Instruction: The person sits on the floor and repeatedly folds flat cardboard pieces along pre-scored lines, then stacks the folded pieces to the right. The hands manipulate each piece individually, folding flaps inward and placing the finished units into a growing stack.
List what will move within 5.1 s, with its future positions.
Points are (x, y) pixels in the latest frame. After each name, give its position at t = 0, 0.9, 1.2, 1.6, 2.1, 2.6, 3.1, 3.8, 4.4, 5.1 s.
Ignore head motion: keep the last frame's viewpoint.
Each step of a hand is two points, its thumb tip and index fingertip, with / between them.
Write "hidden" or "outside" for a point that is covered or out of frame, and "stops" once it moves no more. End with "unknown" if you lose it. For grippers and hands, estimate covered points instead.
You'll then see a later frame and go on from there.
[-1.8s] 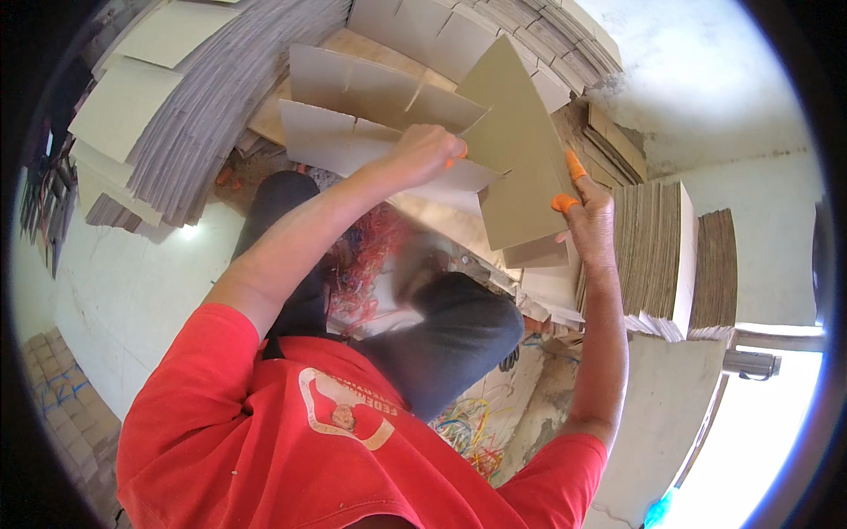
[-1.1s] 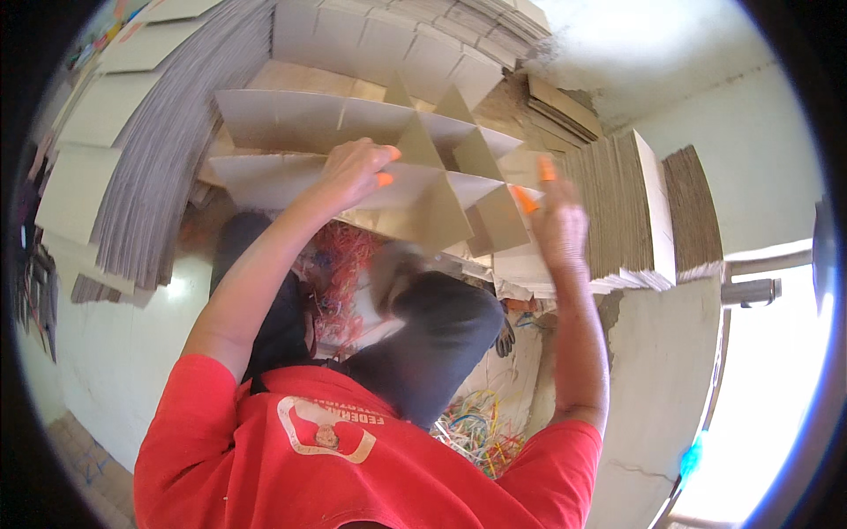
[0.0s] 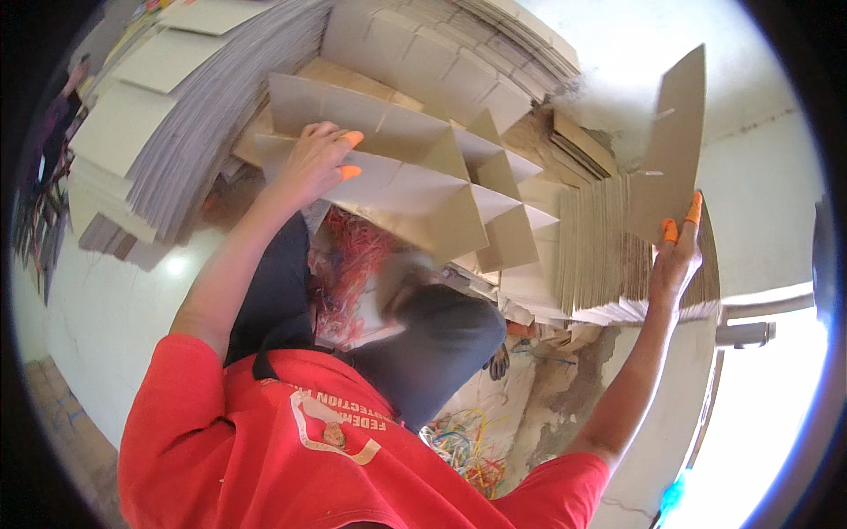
cardboard divider grid: (404, 169) (344, 141) (345, 142) (382, 155) (431, 161) (436, 169) (342, 147) (303, 157) (291, 165) (354, 139)
short slotted cardboard piece: (668, 148) (442, 114) (423, 127) (399, 166) stops
short slotted cardboard piece: hidden (643, 230) (643, 230) (643, 230) (658, 231) (667, 237) (440, 101) (347, 90) (339, 108) (332, 134)
left hand: (354, 166)/(362, 138) (362, 160)/(363, 154) (362, 160)/(365, 152) (365, 157)/(367, 149) (333, 157)/(345, 120) (323, 151)/(332, 116) (315, 146)/(320, 127) (322, 141)/(326, 134) (320, 140)/(322, 134) (316, 142)/(322, 126)
right hand: (667, 236)/(688, 207) (502, 175)/(512, 128) (472, 177)/(480, 130) (419, 212)/(417, 183) (632, 268)/(666, 272) (660, 281)/(664, 283) (529, 151)/(552, 109) (421, 114)/(441, 73) (393, 130)/(409, 92) (335, 191)/(354, 169)

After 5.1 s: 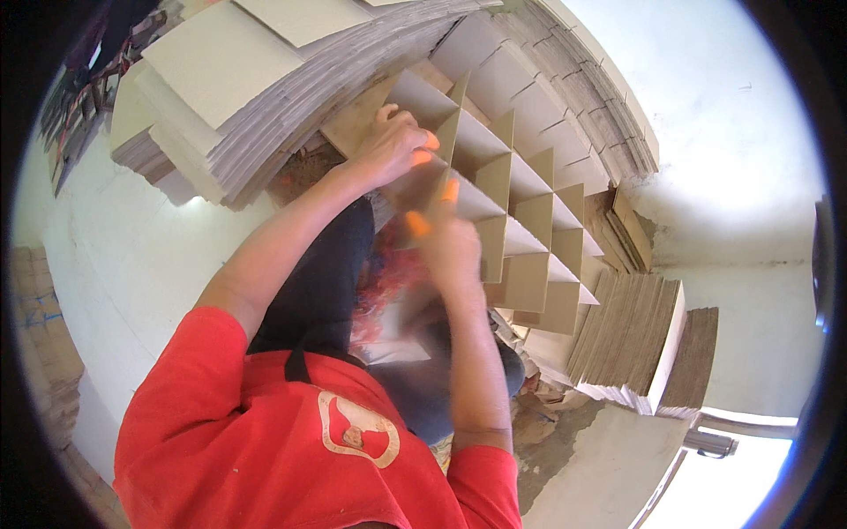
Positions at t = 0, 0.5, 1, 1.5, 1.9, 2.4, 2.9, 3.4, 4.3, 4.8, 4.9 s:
cardboard divider grid: (487, 192) (504, 205) (519, 209) (598, 90) outside outside outside outside outside stops
short slotted cardboard piece: (670, 344) (670, 344) (670, 344) (670, 344) (670, 344) (669, 352) (678, 338) (709, 342) (653, 263) (667, 263) (663, 250)
left hand: (421, 158)/(433, 144) (434, 165)/(484, 134) (478, 172)/(491, 169) (515, 97)/(533, 88) (366, 36)/(366, 18) (358, 288)/(358, 279) (392, 261)/(409, 227) (361, 13)/outside outside (442, 74)/(445, 55) (481, 101)/(486, 83)
right hand: (426, 216)/(451, 200) (557, 232)/(582, 229) (521, 277)/(524, 270) (587, 328)/(617, 315) (577, 349)/(591, 340) (644, 368)/(656, 376) (656, 378)/(661, 378) (678, 390)/(687, 385) (600, 334)/(614, 328) (628, 300)/(654, 307) (633, 287)/(660, 295)

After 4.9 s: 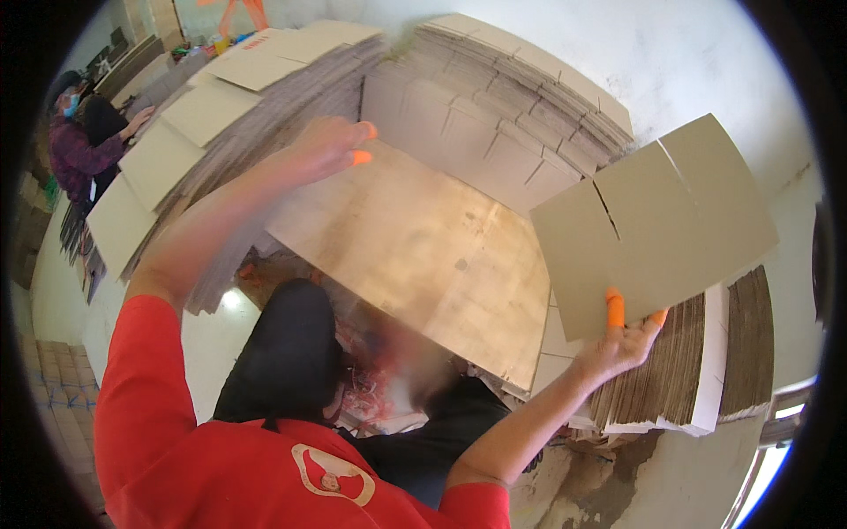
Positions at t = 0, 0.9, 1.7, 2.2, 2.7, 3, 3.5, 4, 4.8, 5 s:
short slotted cardboard piece: (651, 227) (606, 200) (610, 201) (604, 205) (598, 195) (593, 197) (591, 208) (581, 192) (573, 209) (577, 214)
long slotted cardboard strip: (466, 143) (456, 144) (456, 151) (455, 153) (450, 162) (444, 173) (489, 231) (491, 236) (474, 259) (470, 275)
long slotted cardboard strip: hidden hidden hidden hidden (490, 144) (490, 144) (490, 144) (468, 143) (471, 146) (480, 173)
left hand: (366, 157)/(366, 137) (504, 149)/(518, 134) (505, 153)/(507, 151) (501, 164)/(508, 160) (503, 186)/(504, 186) (507, 195)/(508, 195) (527, 246)/(531, 222) (504, 146)/(518, 136) (520, 169)/(532, 164) (521, 166)/(531, 162)
right hand: (618, 295)/(663, 290) (592, 257)/(638, 244) (593, 259)/(637, 244) (589, 258)/(634, 243) (582, 263)/(623, 237) (579, 262)/(614, 233) (568, 262)/(600, 237) (561, 259)/(594, 233) (549, 273)/(585, 240) (556, 276)/(594, 242)

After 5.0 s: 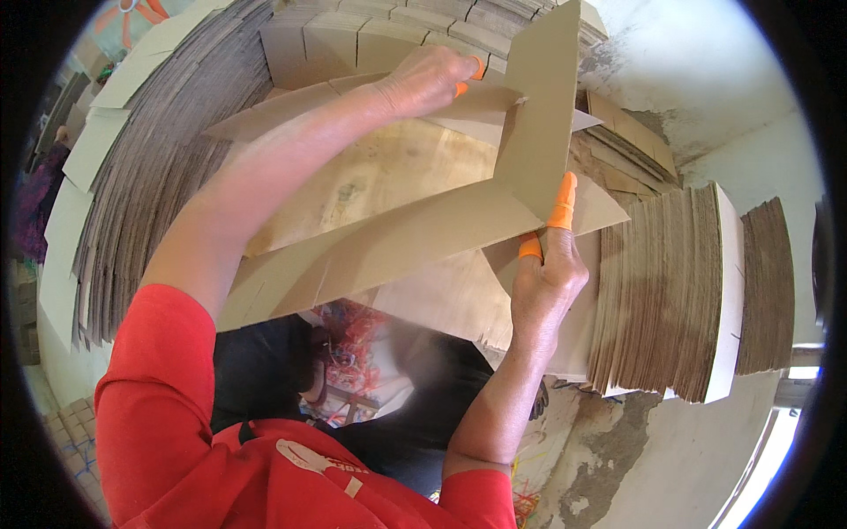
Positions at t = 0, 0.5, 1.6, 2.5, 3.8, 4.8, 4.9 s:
short slotted cardboard piece: (536, 139) (528, 183) (497, 253) (511, 269) stops
long slotted cardboard strip: (404, 241) (389, 282) (370, 275) (349, 281) (321, 262) (351, 282) (357, 282)
long slotted cardboard strip: (404, 103) (386, 128) (369, 171) stops
short slotted cardboard piece: (729, 291) (729, 291) (729, 291) (735, 280) (492, 233) (437, 261) (437, 261)
short slotted cardboard piece: hidden hidden hidden hidden (731, 356) (731, 326) (730, 316)
left hand: (460, 84)/(472, 76) (446, 118)/(457, 109) (318, 230)/(328, 220) (292, 258)/(292, 208) (355, 254)/(362, 239) (325, 261)/(329, 219) (316, 259)/(318, 218)
right hand: (522, 226)/(571, 176) (515, 278)/(564, 224) (543, 294)/(551, 256) (727, 327)/(735, 336) (545, 289)/(571, 219) (675, 308)/(727, 288) (694, 318)/(744, 305)

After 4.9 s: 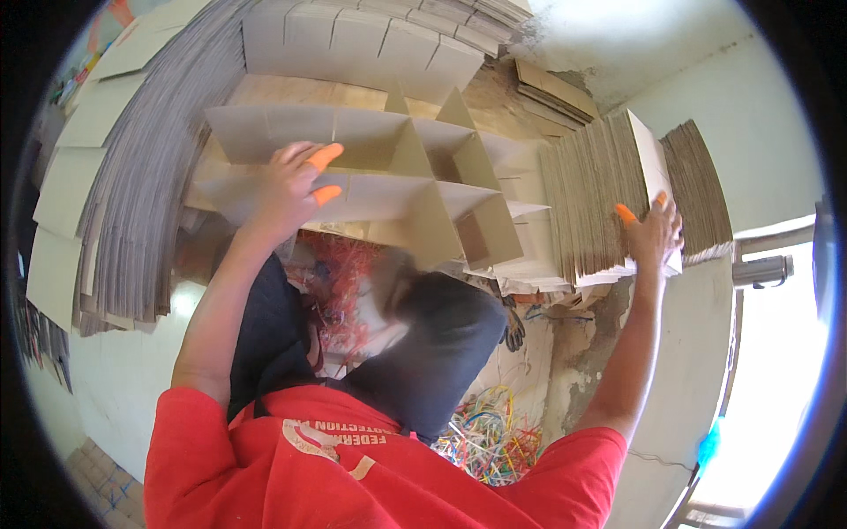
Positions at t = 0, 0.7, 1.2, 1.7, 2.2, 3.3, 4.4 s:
long slotted cardboard strip: (371, 198) (349, 204) (323, 201) (320, 195) (323, 197) (378, 197) (323, 192)
short slotted cardboard piece: (654, 183) (561, 99) (384, 120) (371, 114) (362, 141) (354, 177) (354, 177)
short slotted cardboard piece: hidden hidden (653, 189) (653, 189) (653, 189) (653, 189) (615, 45)
left hand: (331, 187)/(337, 148) (321, 186)/(323, 153) (327, 181)/(330, 170) (331, 175)/(332, 163) (332, 171)/(333, 164) (335, 199)/(365, 146) (255, 171)/(249, 134)
right hand: (632, 208)/(670, 189) (615, 158)/(626, 111) (481, 142)/(492, 88) (461, 140)/(470, 89) (433, 169)/(427, 121) (583, 177)/(614, 149) (623, 120)/(648, 95)

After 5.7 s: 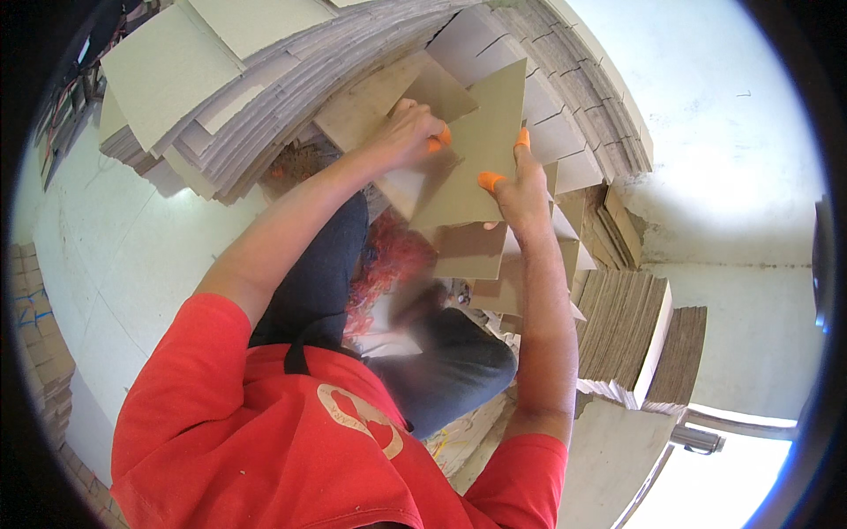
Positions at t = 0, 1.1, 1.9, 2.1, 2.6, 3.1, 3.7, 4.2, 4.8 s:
short slotted cardboard piece: (500, 291) (552, 296) hidden hidden hidden hidden hidden hidden hidden
long slotted cardboard strip: (430, 185) (440, 198) outside outside outside stops
long slotted cardboard strip: (450, 95) (496, 174) hidden hidden hidden hidden hidden hidden hidden
short slotted cardboard piece: (470, 251) (515, 272) hidden hidden hidden hidden hidden hidden hidden
short slotted cardboard piece: (479, 156) (421, 144) hidden hidden hidden hidden hidden hidden hidden
short slotted cardboard piece: (656, 341) (656, 341) (656, 341) (656, 341) (656, 341) (653, 339) (661, 334) (645, 211) (630, 209)
left hand: (435, 146)/(440, 142) (449, 148)/(506, 131) (533, 29)/(552, 26) outside (409, 203)/(416, 167) (350, 277)/(353, 265) (355, 279)/(363, 268) (474, 162)/(491, 140) (556, 125)/(572, 120)
right hand: (488, 175)/(497, 154) (535, 240)/(544, 238) (613, 326)/(636, 320) (541, 322)/(556, 314) (618, 355)/(636, 346) (634, 363)/(634, 369) (653, 370)/(654, 374) (623, 253)/(660, 254) (608, 250)/(636, 249)

